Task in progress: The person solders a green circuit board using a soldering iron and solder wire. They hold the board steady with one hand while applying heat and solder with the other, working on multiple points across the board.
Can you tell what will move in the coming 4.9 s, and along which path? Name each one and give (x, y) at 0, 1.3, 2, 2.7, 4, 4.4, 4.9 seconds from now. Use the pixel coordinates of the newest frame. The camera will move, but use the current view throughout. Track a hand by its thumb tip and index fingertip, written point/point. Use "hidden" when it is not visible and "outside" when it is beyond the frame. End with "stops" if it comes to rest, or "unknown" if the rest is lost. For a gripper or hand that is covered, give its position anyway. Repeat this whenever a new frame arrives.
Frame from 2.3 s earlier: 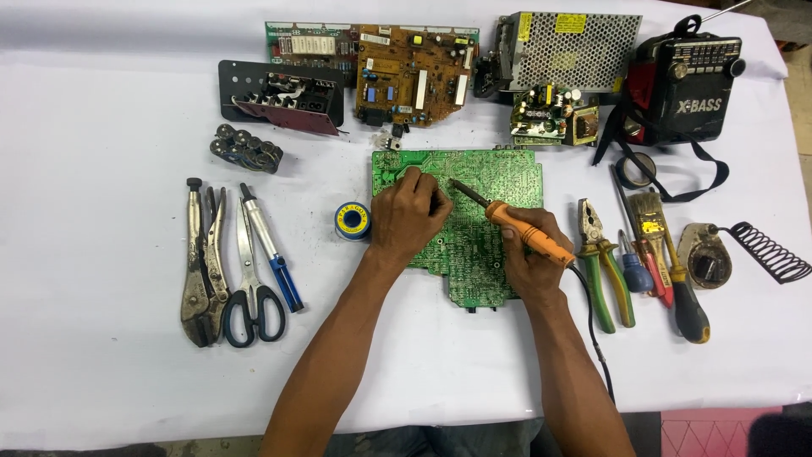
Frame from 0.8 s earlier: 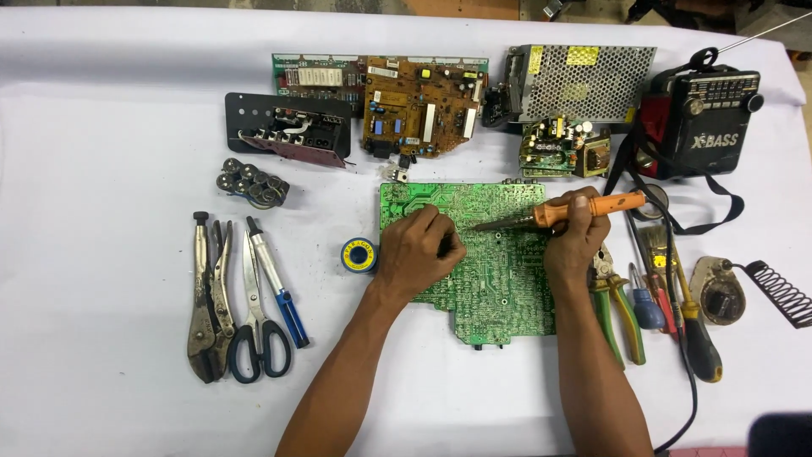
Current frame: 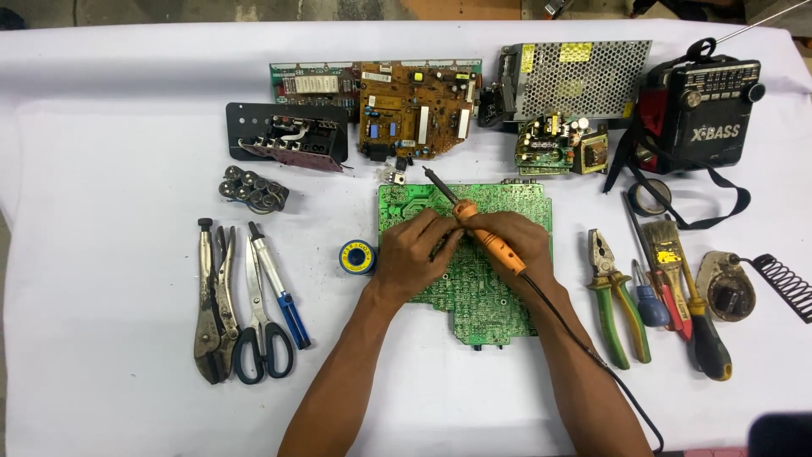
orange-handled soldering iron: (476, 222) (483, 215) (484, 215) (550, 223) (550, 248) stops
left hand: (460, 228)/(458, 225) (456, 225)/(458, 221) (457, 226)/(460, 223) (448, 230)/(446, 230) stops
right hand: (471, 227)/(462, 222) (479, 221)/(471, 216) (476, 223)/(470, 215) (565, 227)/(545, 212) (571, 248)/(554, 240) (563, 251)/(544, 240) (570, 250)/(552, 241)

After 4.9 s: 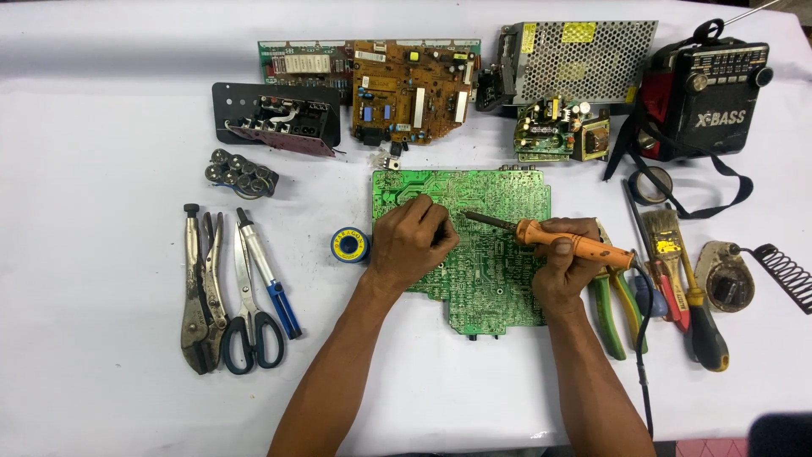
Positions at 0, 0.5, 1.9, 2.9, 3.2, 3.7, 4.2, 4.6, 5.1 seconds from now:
right hand: (569, 240)/(551, 230) (565, 241)/(546, 231) (563, 235)/(545, 227) (560, 238)/(545, 231) (564, 239)/(550, 231) (555, 238)/(540, 231) stops

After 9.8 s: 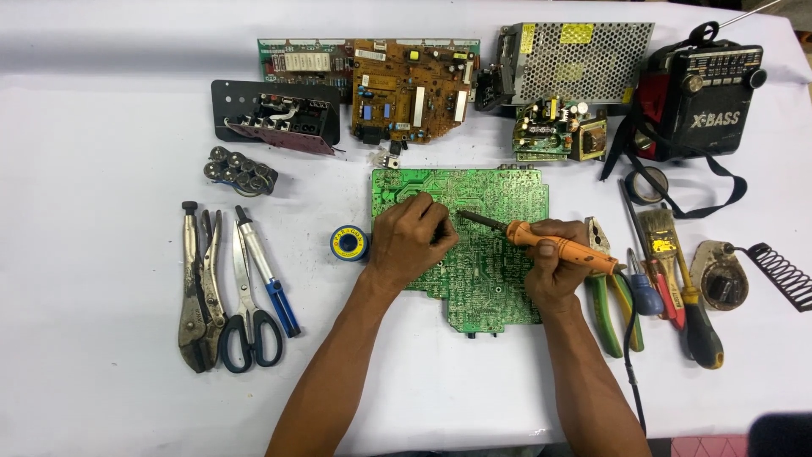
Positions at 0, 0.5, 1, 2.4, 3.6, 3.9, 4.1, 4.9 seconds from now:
orange-handled soldering iron: (537, 239) (540, 240) (539, 240) (545, 234) (508, 218) (511, 219) (513, 217) (507, 218)
thin solder wire: (452, 212) (453, 213) (452, 213) (452, 212) (475, 222) stops
left hand: (442, 219)/(440, 220) (442, 219)/(440, 220) (442, 219)/(441, 220) (443, 220)/(440, 220) (464, 226)/(468, 223) stops
right hand: (550, 239)/(540, 233) (559, 240)/(546, 234) (560, 242)/(545, 233) (557, 231)/(542, 225) (485, 228)/(486, 223) stops

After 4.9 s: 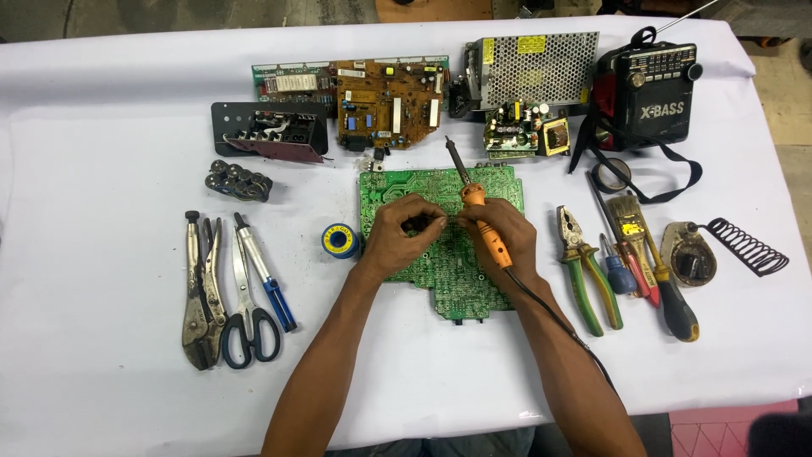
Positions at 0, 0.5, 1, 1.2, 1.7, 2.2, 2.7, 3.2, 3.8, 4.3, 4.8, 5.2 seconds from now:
orange-handled soldering iron: (481, 207) (483, 205) (509, 197) (514, 193) (523, 196) (536, 219) (536, 226) stops
right hand: (460, 216)/(460, 215) (464, 219)/(465, 217) (487, 206)/(489, 200) (496, 200)/(495, 191) (516, 199)/(524, 188) (547, 213)/(537, 211) (547, 214)/(539, 220) (541, 219)/(538, 224) stops

